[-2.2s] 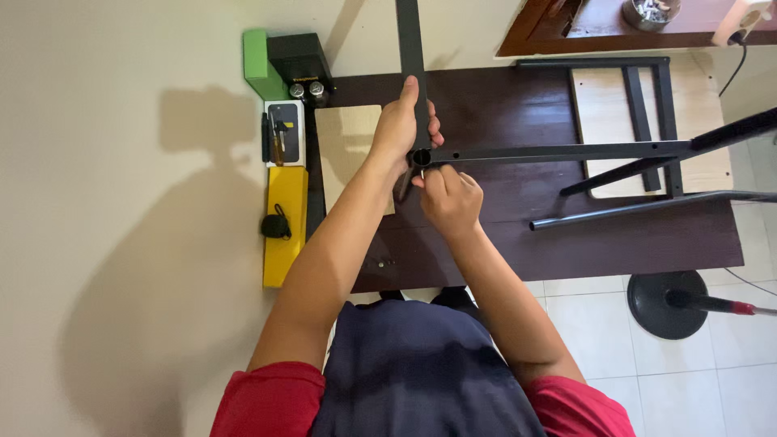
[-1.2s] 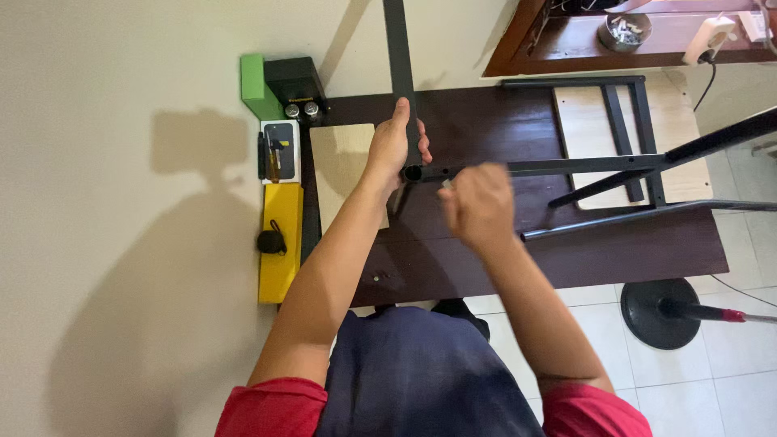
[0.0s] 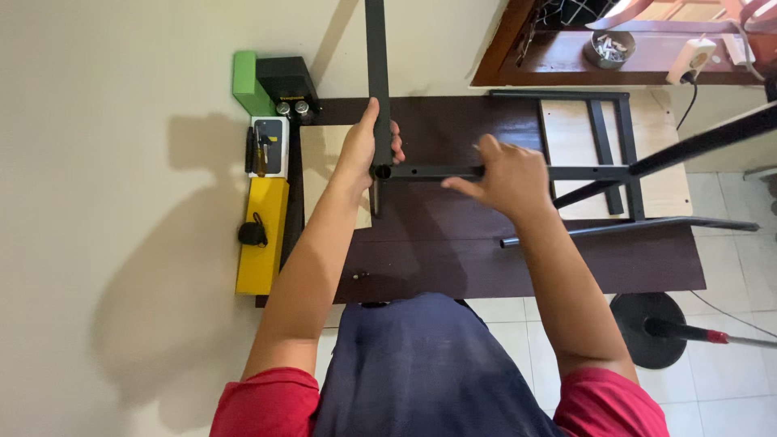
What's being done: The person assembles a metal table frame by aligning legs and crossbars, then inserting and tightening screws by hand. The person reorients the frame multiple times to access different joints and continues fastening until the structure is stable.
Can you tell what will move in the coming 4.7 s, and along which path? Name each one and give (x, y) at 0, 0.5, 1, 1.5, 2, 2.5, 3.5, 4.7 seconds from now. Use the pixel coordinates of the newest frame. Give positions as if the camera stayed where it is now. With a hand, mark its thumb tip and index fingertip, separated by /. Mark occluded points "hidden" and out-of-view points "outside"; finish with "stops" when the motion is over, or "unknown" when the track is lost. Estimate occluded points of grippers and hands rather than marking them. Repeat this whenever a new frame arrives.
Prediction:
black metal leg frame: (507, 172) (510, 164) (513, 153) (512, 152) (514, 153) (503, 150) stops
black metal crossbar: (605, 155) (605, 155) (605, 155) (605, 155) (605, 155) (605, 155) (605, 155) (638, 149)
silver hex key: (476, 147) (489, 139) (501, 132) (502, 130) (510, 124) hidden hidden hidden
left hand: (371, 98)/(395, 129) (384, 115)/(401, 116) (388, 114)/(403, 113) (386, 112)/(403, 110) (372, 109)/(388, 109) (352, 193)/(353, 176) (472, 262)/(469, 256) (628, 219)/(620, 218)
right hand: (442, 189)/(486, 158) (459, 181)/(512, 161) (464, 173)/(515, 147) (464, 172)/(516, 148) (468, 163)/(518, 139) (434, 229)/(461, 231) (492, 252)/(504, 256) (621, 197)/(635, 189)

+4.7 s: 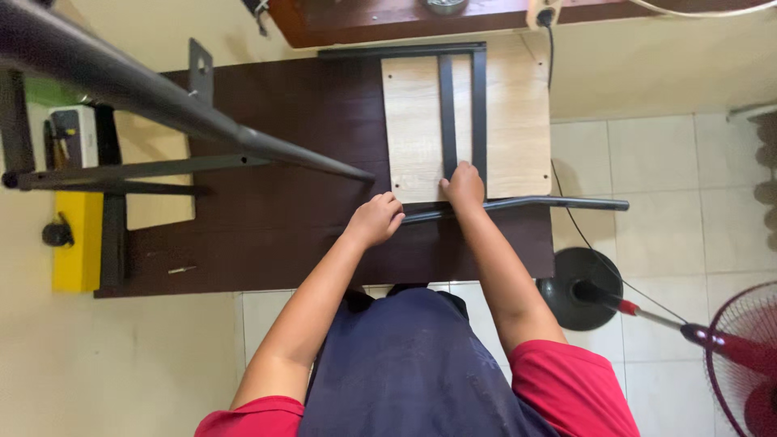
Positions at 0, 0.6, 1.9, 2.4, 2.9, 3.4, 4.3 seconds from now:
black metal crossbar: (448, 125) (403, 175) (21, 326) outside outside outside (136, 89)
small dark screw: (155, 252) (155, 252) hidden (158, 250) (158, 239) (132, 243) (183, 205)
left hand: (402, 216)/(398, 213) (382, 225)/(391, 213) (99, 317)/(100, 301) (33, 293)/(42, 268) (13, 288)/(36, 259) outside (166, 136)/(184, 133)
right hand: (441, 182)/(461, 171) (398, 250)/(396, 242) (165, 310)/(174, 299) (158, 260)/(158, 245) (156, 244)/(158, 237) (132, 249)/(130, 239) (171, 206)/(177, 215)

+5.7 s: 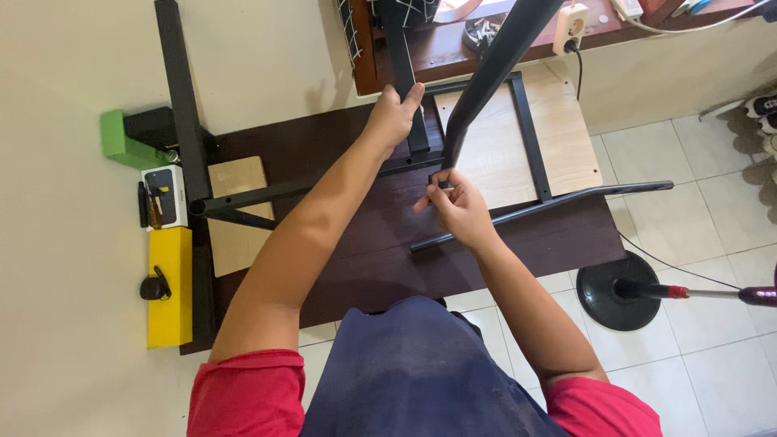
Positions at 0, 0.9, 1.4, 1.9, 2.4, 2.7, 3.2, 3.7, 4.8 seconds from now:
left hand: (421, 85)/(413, 100) (420, 89)/(411, 100) (418, 87)/(416, 95) (417, 90)/(417, 96) (419, 94)/(421, 105) (419, 97)/(418, 108) (422, 98)/(421, 110) (425, 98)/(424, 110) (430, 103)/(427, 113)
right hand: (431, 186)/(431, 185) (440, 175)/(437, 182) (437, 182)/(433, 175) (435, 181)/(433, 177) (437, 182)/(436, 182) (437, 181)/(435, 181) (435, 181)/(433, 183) (432, 181)/(434, 182) (426, 181)/(427, 201)

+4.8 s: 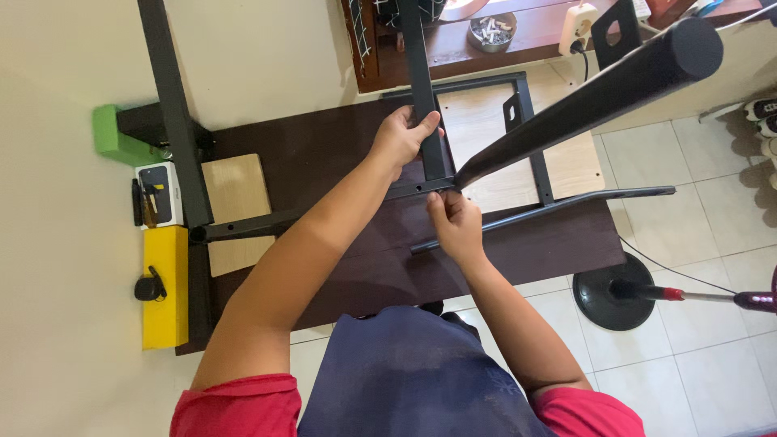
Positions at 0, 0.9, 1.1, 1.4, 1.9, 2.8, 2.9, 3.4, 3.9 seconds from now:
black metal crossbar: (420, 85) (417, 87) (418, 86) (417, 83) (415, 82) (417, 88) (418, 89) (428, 105) (432, 111)

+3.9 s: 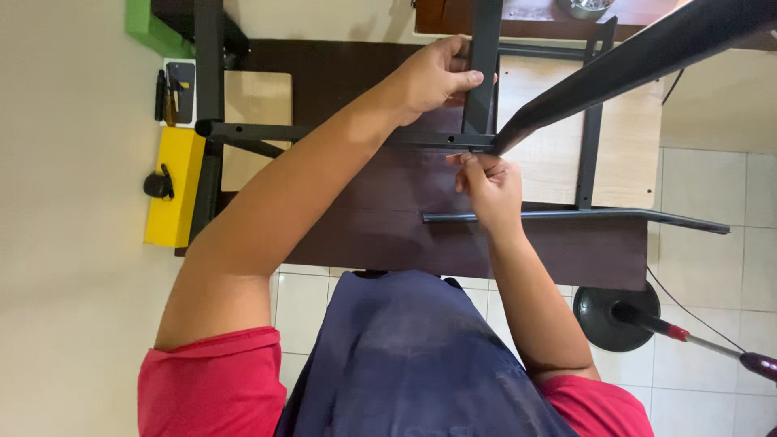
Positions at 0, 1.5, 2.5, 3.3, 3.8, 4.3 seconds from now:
black metal crossbar: (483, 58) (476, 43) (465, 45) (469, 68) (470, 59) (471, 56)
left hand: (482, 76)/(487, 58) (474, 71)/(479, 62) (468, 64)/(468, 50) (467, 68)/(471, 47) (470, 70)/(475, 55) (470, 75)/(474, 64)
right hand: (465, 154)/(451, 166) (466, 152)/(453, 165) (461, 139)/(434, 156) (467, 147)/(432, 161) (468, 153)/(439, 174) (457, 190)/(455, 183)

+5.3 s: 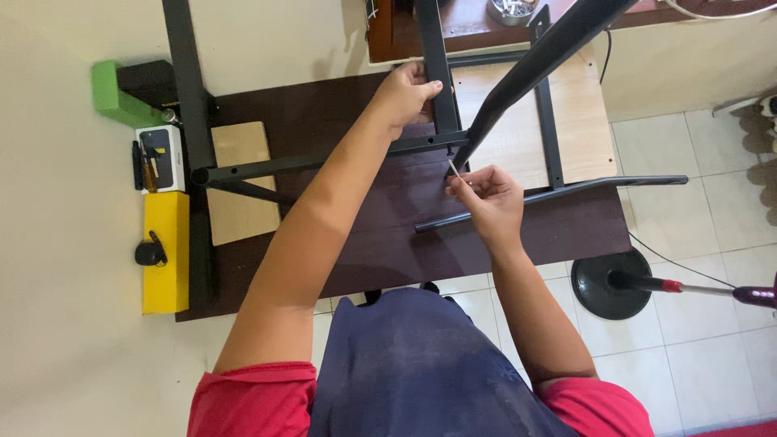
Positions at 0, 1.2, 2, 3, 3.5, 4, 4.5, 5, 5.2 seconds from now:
silver hex key: (456, 171) (451, 166) (453, 166) (449, 165) (444, 162) stops
right hand: (457, 179)/(464, 182) (442, 180)/(454, 183) (448, 175)/(451, 186) (433, 180)/(450, 167) (449, 170)/(449, 172) (441, 172)/(430, 178) (448, 168)/(449, 170) (436, 172)/(445, 165) (444, 171)/(444, 169)

